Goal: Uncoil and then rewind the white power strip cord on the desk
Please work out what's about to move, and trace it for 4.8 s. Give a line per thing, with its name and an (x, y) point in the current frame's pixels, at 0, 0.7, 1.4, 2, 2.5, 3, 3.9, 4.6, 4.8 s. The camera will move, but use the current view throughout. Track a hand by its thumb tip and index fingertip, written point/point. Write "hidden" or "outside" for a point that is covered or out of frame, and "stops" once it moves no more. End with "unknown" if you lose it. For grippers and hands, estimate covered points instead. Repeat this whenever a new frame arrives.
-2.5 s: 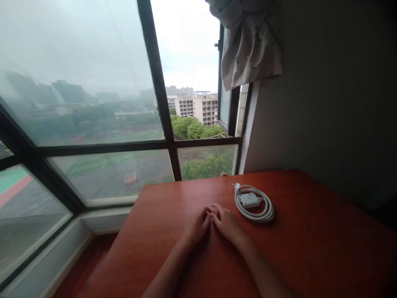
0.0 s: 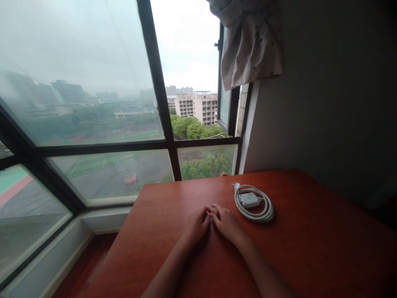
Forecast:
right hand: (214, 214)/(212, 206) (214, 215)/(211, 206) (214, 215)/(211, 206) (214, 215)/(211, 207) (214, 215)/(212, 207) (213, 215)/(212, 207) (214, 215)/(211, 207) (265, 196)/(267, 192) (262, 198)/(263, 193)

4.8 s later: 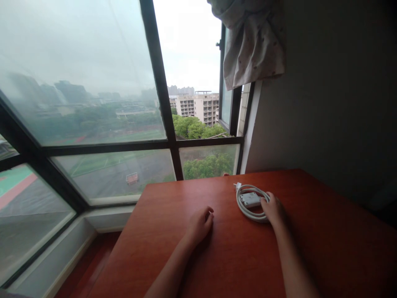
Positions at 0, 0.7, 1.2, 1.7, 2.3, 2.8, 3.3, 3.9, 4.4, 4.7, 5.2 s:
white power strip with cord: (254, 201) (213, 217) (212, 218) (216, 217) (220, 207) (220, 210) (220, 212) (226, 211) (236, 195) (234, 194) (221, 199)
left hand: (212, 215)/(213, 213) (196, 207)/(199, 209) (201, 207)/(199, 209) (200, 203)/(198, 205) (203, 198)/(202, 202) (212, 207)/(207, 202) (208, 209)/(205, 204) (210, 207)/(207, 205) (172, 192)/(169, 196) (147, 192)/(147, 196) (183, 198)/(181, 192)
right hand: (264, 198)/(265, 193) (227, 211)/(220, 200) (219, 225)/(209, 207) (222, 221)/(214, 204) (223, 204)/(226, 197) (219, 214)/(219, 196) (221, 218)/(218, 201) (236, 194)/(238, 194) (285, 185)/(280, 190) (275, 187)/(271, 190) (248, 189)/(248, 196)

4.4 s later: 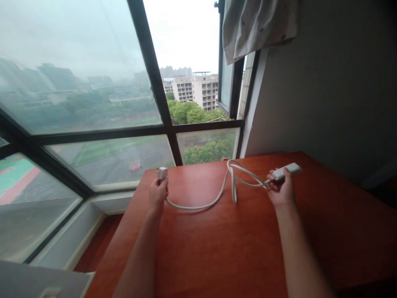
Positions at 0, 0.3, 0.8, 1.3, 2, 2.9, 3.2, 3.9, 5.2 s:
white power strip with cord: (233, 179) (231, 178) (219, 183) (219, 185) (218, 190) (233, 186) (241, 185) (219, 188) (221, 192)
left hand: (169, 177)/(167, 181) (144, 178)/(145, 182) (181, 183)/(179, 177) (188, 190)/(189, 182) (204, 191)/(206, 191) (180, 180)/(180, 183) (179, 173)/(179, 176) (171, 169)/(172, 174) (254, 214)/(251, 215)
right hand: (283, 168)/(278, 172) (273, 169)/(269, 173) (246, 173)/(246, 179) (238, 179)/(236, 182) (244, 178)/(239, 177) (295, 170)/(297, 176) unknown

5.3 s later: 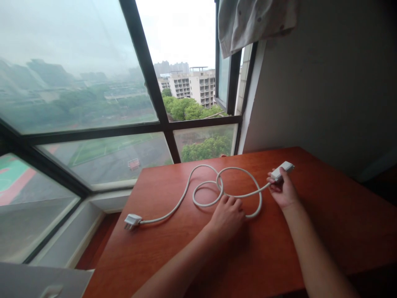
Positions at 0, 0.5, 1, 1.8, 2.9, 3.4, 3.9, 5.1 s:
white power strip with cord: (220, 190) (220, 189) (221, 191) (222, 188) (212, 190) (211, 196) (202, 206) (211, 208)
left hand: (244, 217)/(240, 217) (200, 206)/(200, 206) (206, 194)/(210, 187) (202, 185)/(205, 186) (206, 187)/(212, 191) (209, 193)/(211, 196) (178, 181)/(177, 187) (209, 220)/(225, 227)
right hand: (281, 168)/(278, 172) (280, 172)/(273, 173) (267, 178)/(269, 180) (258, 178)/(264, 177) (222, 208)/(210, 192) (207, 217)/(202, 211) (242, 193)/(236, 186) (228, 195)/(227, 193)

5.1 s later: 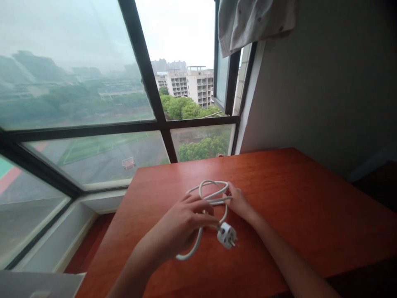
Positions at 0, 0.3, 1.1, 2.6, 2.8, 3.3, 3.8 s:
white power strip with cord: (208, 209) (205, 211) (202, 206) (203, 198) (202, 199) (201, 203) (206, 211)
left hand: (206, 221)/(223, 228) (211, 254)/(211, 254) (201, 243)/(199, 243) (164, 218)/(168, 220) (161, 218)/(165, 222) (147, 219)/(161, 213) (161, 204)/(171, 209)
right hand: (224, 195)/(224, 193) (225, 195)/(226, 193) (226, 198)/(226, 196) (226, 188)/(223, 177) (224, 189)/(222, 179) (226, 190)/(224, 186) (236, 192)/(238, 185)

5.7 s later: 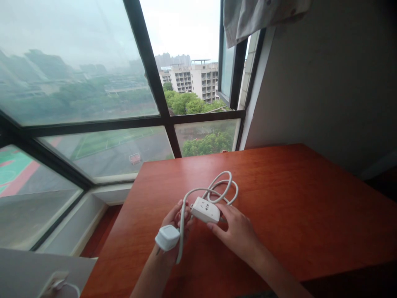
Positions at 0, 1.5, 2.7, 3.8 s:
white power strip with cord: (204, 209) (207, 220) (217, 226) (234, 203)
left hand: (185, 202)/(188, 206) (203, 205)/(196, 209) (205, 205)/(198, 208) (216, 194)/(211, 203)
right hand: (212, 225)/(212, 207) (215, 238)/(210, 215) (240, 236)/(224, 204) (257, 192)/(258, 184)

